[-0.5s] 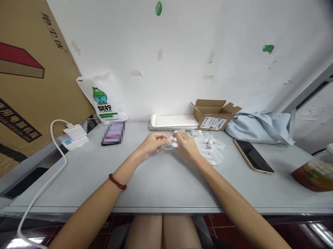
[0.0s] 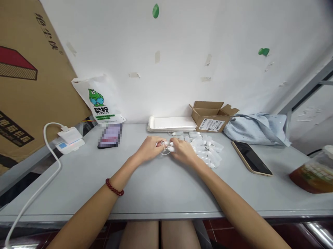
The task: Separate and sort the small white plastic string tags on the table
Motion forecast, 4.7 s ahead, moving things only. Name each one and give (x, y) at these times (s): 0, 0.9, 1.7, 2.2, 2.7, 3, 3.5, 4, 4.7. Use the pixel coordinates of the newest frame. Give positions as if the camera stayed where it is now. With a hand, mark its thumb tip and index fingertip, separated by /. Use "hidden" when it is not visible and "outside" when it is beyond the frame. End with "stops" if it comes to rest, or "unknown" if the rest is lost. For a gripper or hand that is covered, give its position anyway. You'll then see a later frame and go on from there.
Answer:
left hand: (167, 145)/(164, 150) (166, 140)/(161, 151) (165, 140)/(161, 150) (165, 139)/(161, 148) (158, 132)/(158, 138) (170, 144)/(169, 145) (166, 145)/(167, 144) (165, 138)/(161, 147) (168, 142)/(162, 150)

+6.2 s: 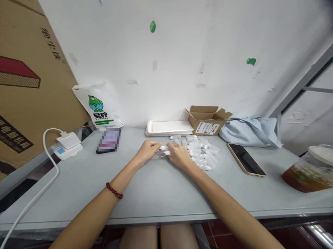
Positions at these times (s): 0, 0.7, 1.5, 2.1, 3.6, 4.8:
left hand: (164, 143)/(159, 152) (151, 131)/(152, 137) (171, 152)/(172, 150) (170, 148)/(167, 157) (169, 148)/(165, 156) (171, 151)/(171, 148)

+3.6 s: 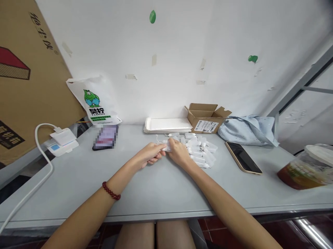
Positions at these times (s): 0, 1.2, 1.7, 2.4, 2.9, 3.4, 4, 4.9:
left hand: (168, 146)/(163, 153) (169, 149)/(169, 146) (165, 147)/(163, 150) (166, 144)/(162, 150) (164, 144)/(161, 153) (165, 143)/(162, 152) (166, 146)/(165, 149) (157, 134)/(157, 135)

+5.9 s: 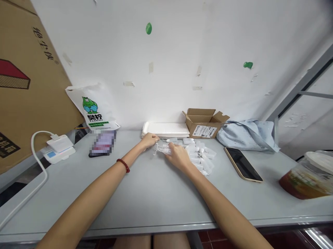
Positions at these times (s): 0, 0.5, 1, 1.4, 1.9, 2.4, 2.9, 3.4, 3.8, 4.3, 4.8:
bunch of white plastic string tags: (165, 149) (165, 149) (165, 149) (166, 148) (168, 150) (172, 144) (172, 145) (170, 148) (168, 146) (167, 148) (164, 152)
small white plastic caps: hidden hidden hidden hidden (152, 143) (150, 145) (132, 149) stops
left hand: (160, 140)/(159, 142) (170, 137)/(168, 140) unknown
right hand: (168, 154)/(169, 150) (168, 154)/(168, 149) (169, 154)/(168, 148) (171, 154)/(171, 149) (174, 156)/(172, 151) (172, 150)/(173, 145) (167, 153)/(169, 147) (165, 157)/(168, 151) (164, 155)/(166, 151) (163, 157)/(165, 156) (161, 158)/(163, 154)

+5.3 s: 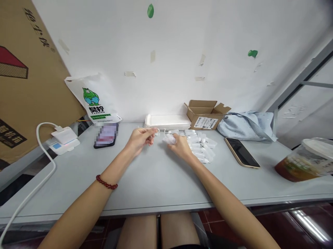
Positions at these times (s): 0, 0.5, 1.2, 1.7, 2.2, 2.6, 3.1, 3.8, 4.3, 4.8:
bunch of white plastic string tags: (170, 139) (170, 134) (188, 131) (198, 125) (199, 125) (200, 125) (197, 127) (196, 127) (195, 127) (186, 132)
small white plastic caps: (136, 139) (136, 139) (136, 139) (136, 139) (136, 139) (136, 139) hidden hidden (152, 134) (155, 132)
left hand: (159, 129)/(156, 134) (152, 121)/(149, 129) (169, 127)/(167, 135) (169, 133)/(170, 135) (184, 134)/(186, 137) (176, 131)/(176, 134) (163, 128)/(165, 123) (158, 135)/(150, 129) (154, 139)/(150, 130) (154, 135)/(152, 129)
right hand: (170, 145)/(170, 142) (179, 137)/(176, 134) (183, 136)/(184, 133) (192, 130)/(193, 130) unknown

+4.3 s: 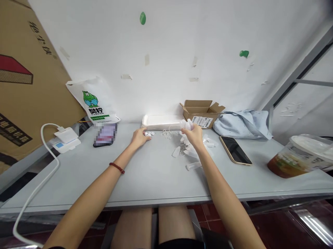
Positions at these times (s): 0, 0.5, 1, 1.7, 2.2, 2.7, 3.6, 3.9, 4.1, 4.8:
bunch of white plastic string tags: (187, 126) (180, 131) (182, 132) (181, 136) stops
small translucent plastic tag: (176, 151) (176, 151) (176, 151) (173, 149) stops
small white-tipped plastic tag: hidden hidden hidden hidden hidden hidden (191, 128) (194, 125) (198, 126) (191, 135)
left hand: (150, 138)/(147, 129) (150, 135)/(148, 129) (159, 140)/(162, 135) (175, 153)/(179, 148) (171, 151)/(173, 148) stops
right hand: (183, 129)/(186, 131) (179, 134)/(181, 132) (184, 135)/(184, 132) (176, 141)/(182, 130) (195, 128)/(191, 125) (191, 129)/(188, 128) (193, 131)/(190, 130) (199, 128)/(196, 124) (200, 128)/(198, 125) (196, 139)/(190, 136)

